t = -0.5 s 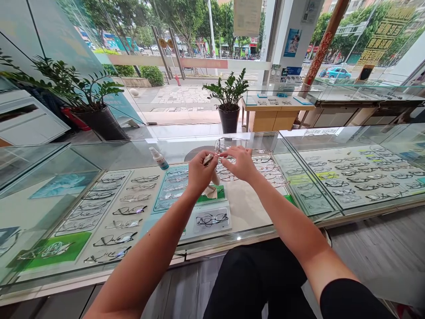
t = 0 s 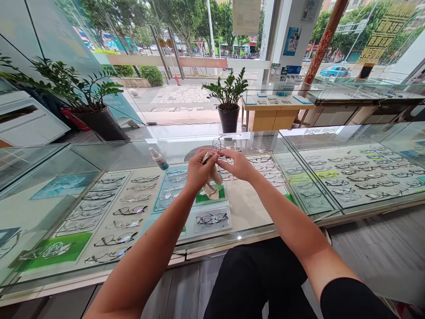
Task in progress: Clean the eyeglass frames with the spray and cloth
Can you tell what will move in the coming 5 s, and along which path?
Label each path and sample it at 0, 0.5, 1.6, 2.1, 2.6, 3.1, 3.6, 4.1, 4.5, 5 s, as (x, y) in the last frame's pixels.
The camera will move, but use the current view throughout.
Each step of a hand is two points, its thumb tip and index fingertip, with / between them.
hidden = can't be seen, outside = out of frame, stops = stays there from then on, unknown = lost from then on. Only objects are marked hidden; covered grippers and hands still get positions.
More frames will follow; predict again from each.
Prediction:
left hand: (217, 155)/(217, 158) (220, 158)/(221, 158) (215, 154)/(211, 155) (220, 156)/(212, 159) (219, 153)/(213, 166) (222, 155)/(214, 167) (222, 155)/(216, 160) stops
right hand: (216, 162)/(210, 155) (215, 164)/(211, 150) (220, 158)/(218, 163) (221, 160)/(224, 167) (221, 159)/(225, 167) (220, 162)/(224, 169) stops

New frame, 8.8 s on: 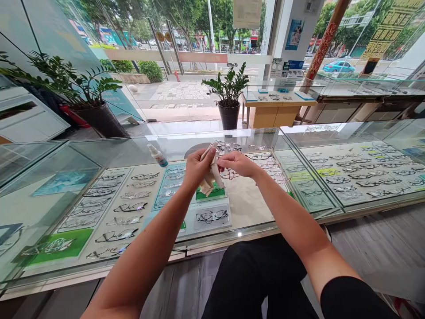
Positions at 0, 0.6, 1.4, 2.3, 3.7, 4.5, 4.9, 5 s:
left hand: (215, 148)/(209, 163) (214, 146)/(211, 161) (221, 152)/(217, 159) (220, 152)/(218, 157) (213, 152)/(214, 145) (214, 153)/(217, 146) stops

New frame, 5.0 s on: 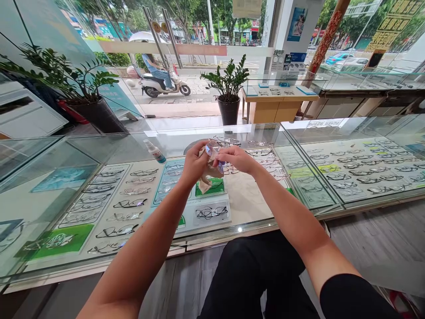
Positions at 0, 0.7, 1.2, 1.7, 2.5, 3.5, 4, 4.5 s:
thin metal eyeglasses with tag: (215, 155) (211, 151) (211, 152) (211, 153) (212, 154) (221, 139) (222, 139) (218, 142)
left hand: (213, 148)/(215, 145) (211, 144)/(207, 146) (213, 149)/(211, 147) (215, 148)/(214, 150) (216, 149)/(212, 151) (220, 154)/(225, 152) (220, 154)/(224, 147) unknown
right hand: (213, 157)/(214, 167) (212, 156)/(213, 166) (212, 158)/(213, 167) (214, 156)/(215, 168) (213, 155)/(214, 165) (223, 134)/(218, 146) (222, 137)/(216, 148) (218, 144)/(217, 150)

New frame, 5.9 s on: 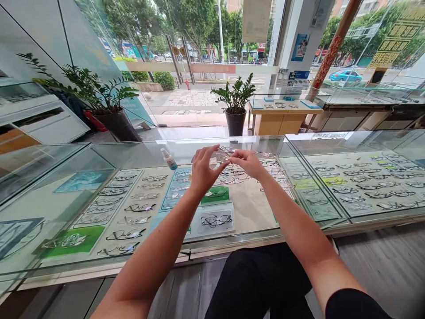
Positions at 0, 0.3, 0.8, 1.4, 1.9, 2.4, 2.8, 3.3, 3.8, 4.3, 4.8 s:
thin metal eyeglasses with tag: (224, 155) (223, 155) (217, 98) (209, 86) (220, 86) (221, 87) (232, 90) (214, 82) (213, 87) (211, 87) (219, 89)
left hand: (229, 161)/(221, 146) (229, 162)/(220, 149) (215, 104)/(182, 85) (208, 91)/(155, 59) (222, 95)/(166, 64) (221, 95)/(172, 64) (219, 91)/(192, 75) (215, 90)/(151, 55) (220, 94)/(152, 67) (217, 90)/(156, 62) (229, 101)/(188, 64)
right hand: (229, 159)/(232, 163) (230, 159)/(231, 162) (231, 123)/(242, 89) (235, 108)/(250, 65) (243, 111)/(259, 70) (253, 106)/(264, 76) (272, 87)/(273, 81) (251, 111)/(261, 55) (244, 109)/(249, 63) (240, 111)/(244, 75) (249, 108)/(250, 81)

